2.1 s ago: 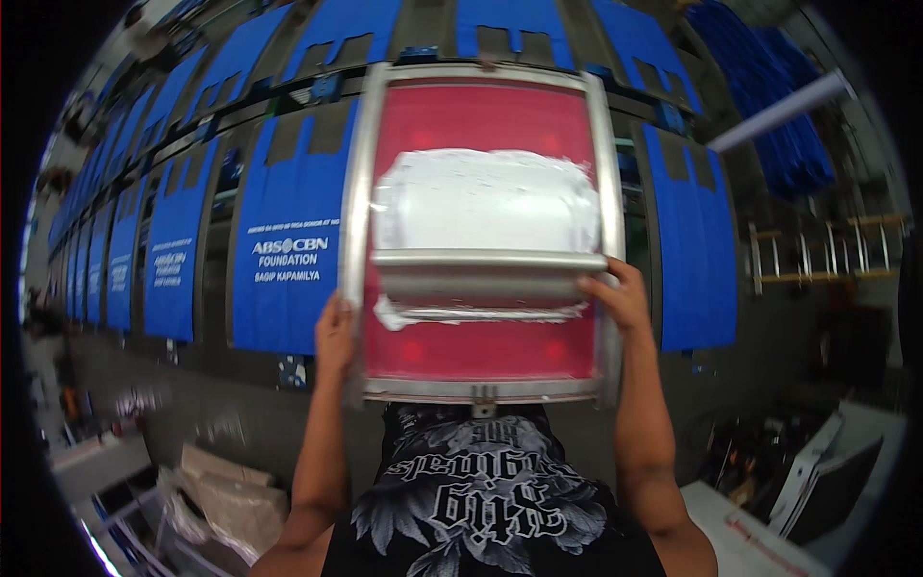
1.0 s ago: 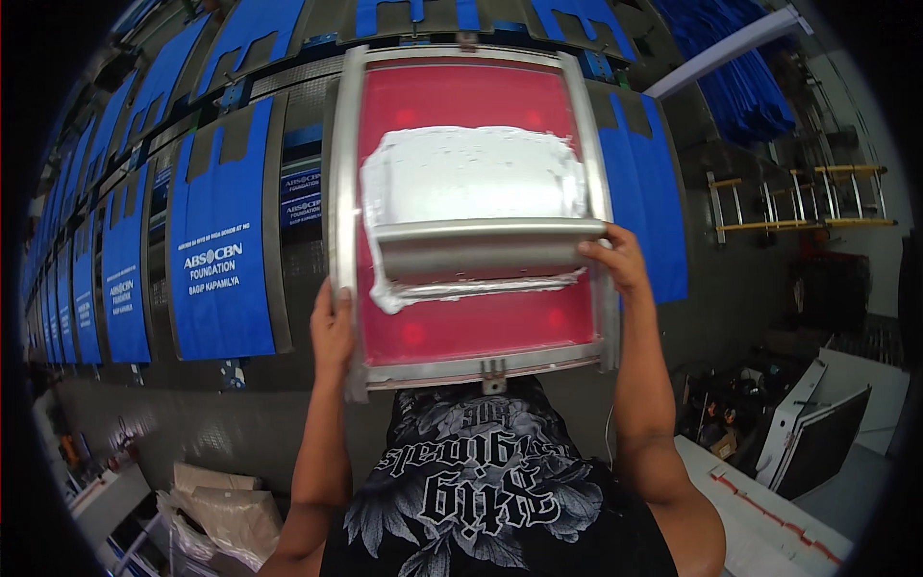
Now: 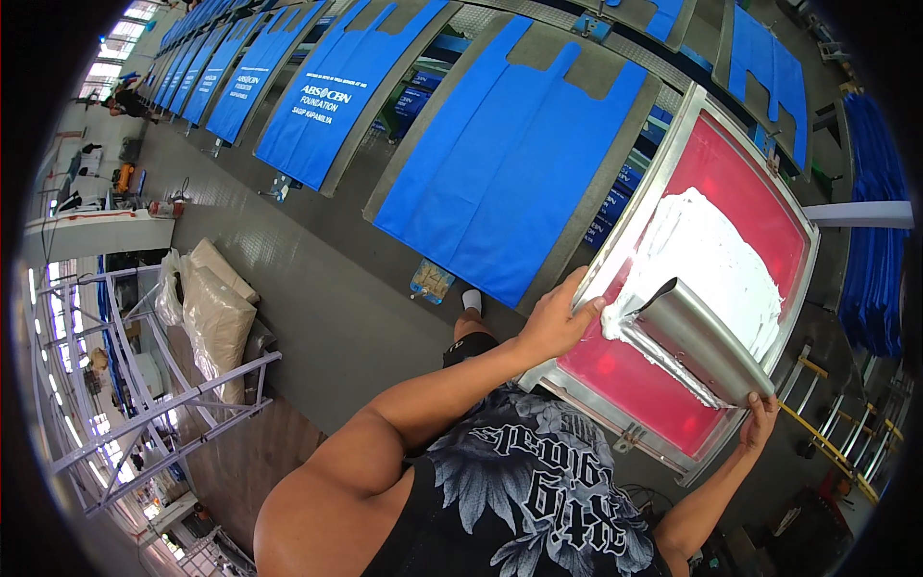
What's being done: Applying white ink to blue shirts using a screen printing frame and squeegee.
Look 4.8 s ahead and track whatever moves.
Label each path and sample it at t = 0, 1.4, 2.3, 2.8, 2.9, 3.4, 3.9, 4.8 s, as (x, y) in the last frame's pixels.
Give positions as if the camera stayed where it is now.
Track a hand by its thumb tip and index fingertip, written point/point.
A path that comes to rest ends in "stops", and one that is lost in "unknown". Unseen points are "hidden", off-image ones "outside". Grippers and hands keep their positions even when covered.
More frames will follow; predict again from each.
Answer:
aluminum screen printing frame with red mesh: (689, 284) (596, 115) (611, 205) (614, 195) (614, 193) (619, 187) stops
metal-handled squeegee: (711, 340) (591, 126) (614, 224) (614, 223) (610, 229) (637, 188) (593, 265) (654, 162)
left hand: (602, 301)/(585, 269) (422, 80)/(423, 80) (500, 182)/(491, 172) (499, 177)/(490, 167) (498, 184)/(481, 168) (574, 145)/(587, 130) (511, 242)/(535, 220) (592, 136)/(597, 120)
right hand: (753, 397)/(757, 380) (688, 181)/(693, 171) (675, 279)/(682, 267) (678, 275)/(684, 262) (674, 277)/(681, 263) (703, 253)/(704, 228) (659, 324)/(659, 294) (709, 221)/(705, 197)

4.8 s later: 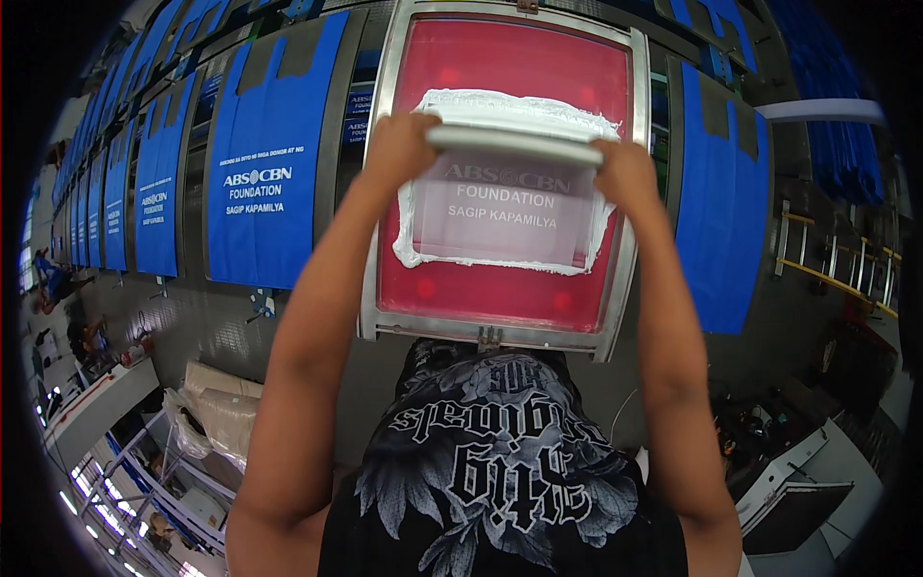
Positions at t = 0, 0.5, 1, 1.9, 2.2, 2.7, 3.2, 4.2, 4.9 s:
aluminum screen printing frame with red mesh: (511, 170) (511, 170) (511, 170) (493, 181) (500, 184) (496, 177) (493, 178) (500, 171) (500, 171)
metal-handled squeegee: (513, 147) (506, 177) (502, 247) (484, 107) (483, 111) (468, 303) (484, 165) (492, 271) (493, 239)
left hand: (435, 158)/(433, 135) (425, 183)/(432, 158) (416, 249)/(423, 228) (478, 368)/(471, 378) (488, 379)/(482, 395) (487, 369)/(474, 388) (480, 361)/(471, 377) (409, 286)/(417, 263) (411, 244)/(420, 226)
right hand: (604, 178)/(590, 152) (605, 207)/(589, 179) (592, 268)/(581, 241) (576, 129)/(559, 105) (571, 129)/(545, 101) (556, 328)/(535, 305) (573, 188)/(558, 171) (584, 294)/(570, 272) (591, 265)/(573, 235)

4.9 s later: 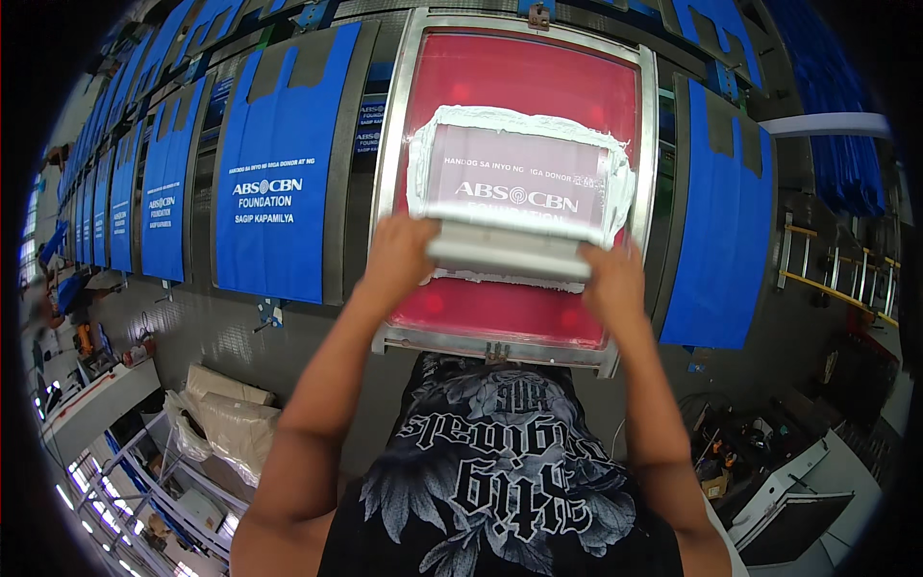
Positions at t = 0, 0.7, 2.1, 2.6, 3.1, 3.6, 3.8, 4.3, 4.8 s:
aluminum screen printing frame with red mesh: (516, 182) (516, 182) (512, 144) (474, 167) (430, 203) (526, 200) (567, 203) (532, 203) (523, 202)
metal-handled squeegee: (508, 250) (514, 205) (502, 112) (438, 262) (426, 262) (542, 271) (572, 275) (538, 258) (527, 238)
left hand: (427, 251)/(437, 234) (438, 205)/(440, 186) (510, 374)/(497, 405) (445, 356)/(433, 384) (288, 279)/(286, 273) (361, 287)/(354, 262) (408, 283)/(402, 257) (392, 277)/(387, 262) (404, 249)/(397, 238)
right hand: (601, 278)/(585, 248) (608, 239)/(593, 211) (616, 152)/(582, 111) (548, 290)/(544, 254) (521, 284)/(528, 262) (640, 325)/(648, 298) (660, 316)/(667, 292) (626, 285)/(630, 262) (603, 263)/(608, 245)

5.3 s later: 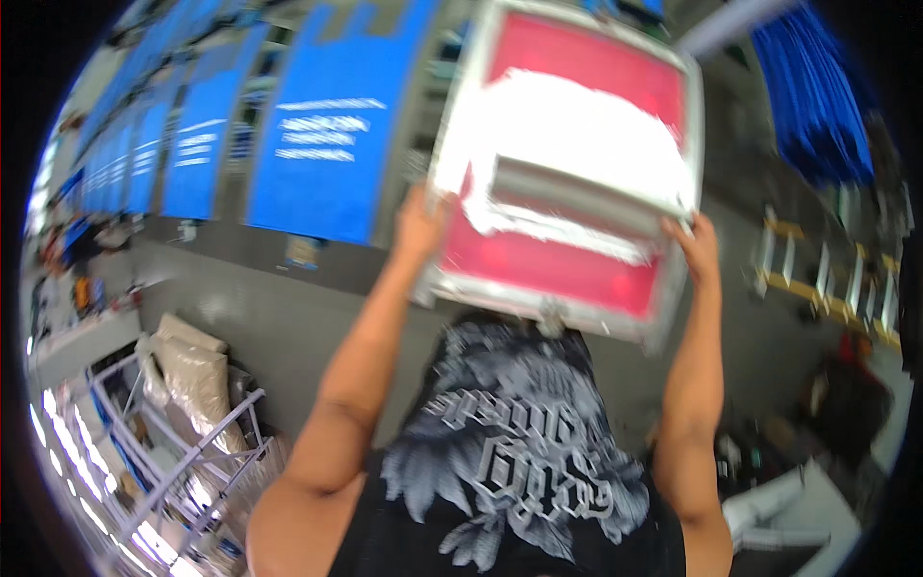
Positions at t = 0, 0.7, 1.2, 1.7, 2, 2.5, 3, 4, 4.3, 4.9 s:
metal-handled squeegee: (580, 198) (556, 253) (587, 165) (573, 205) (556, 222) (453, 199) (570, 185) (557, 235) (553, 233) (570, 173)
left hand: (447, 206)/(422, 187) (393, 237)/(366, 209) (499, 148)/(509, 122) (479, 219)/(490, 184) (500, 310)/(496, 271) (462, 298)/(439, 268) (514, 269)/(506, 234) (465, 235)/(477, 205) (463, 239)/(475, 211) (479, 164)/(487, 143)
right hand: (665, 232)/(668, 219) (652, 289)/(660, 267) (672, 204)/(663, 178) (673, 239)/(661, 207) (658, 181)/(630, 157) (502, 99)/(473, 103) (659, 121)/(628, 111) (650, 275)/(639, 242) (644, 272)/(631, 241) (664, 214)/(649, 185)

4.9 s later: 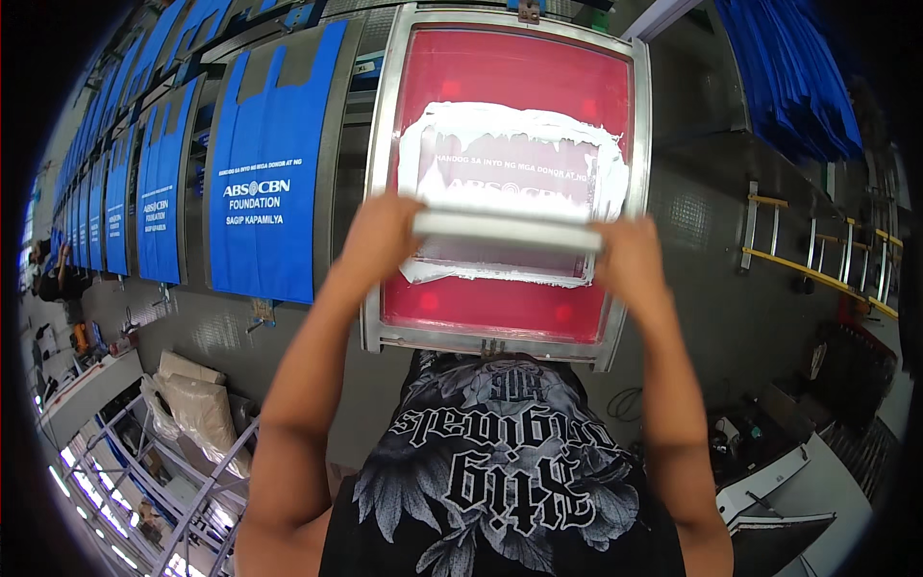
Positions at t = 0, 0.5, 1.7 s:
metal-handled squeegee: (505, 231) (513, 176) (517, 125)
left hand: (417, 234)/(422, 211) (436, 172)/(432, 148) (444, 139)/(433, 108)
right hand: (606, 258)/(591, 229) (611, 204)/(595, 182) (618, 152)/(599, 133)

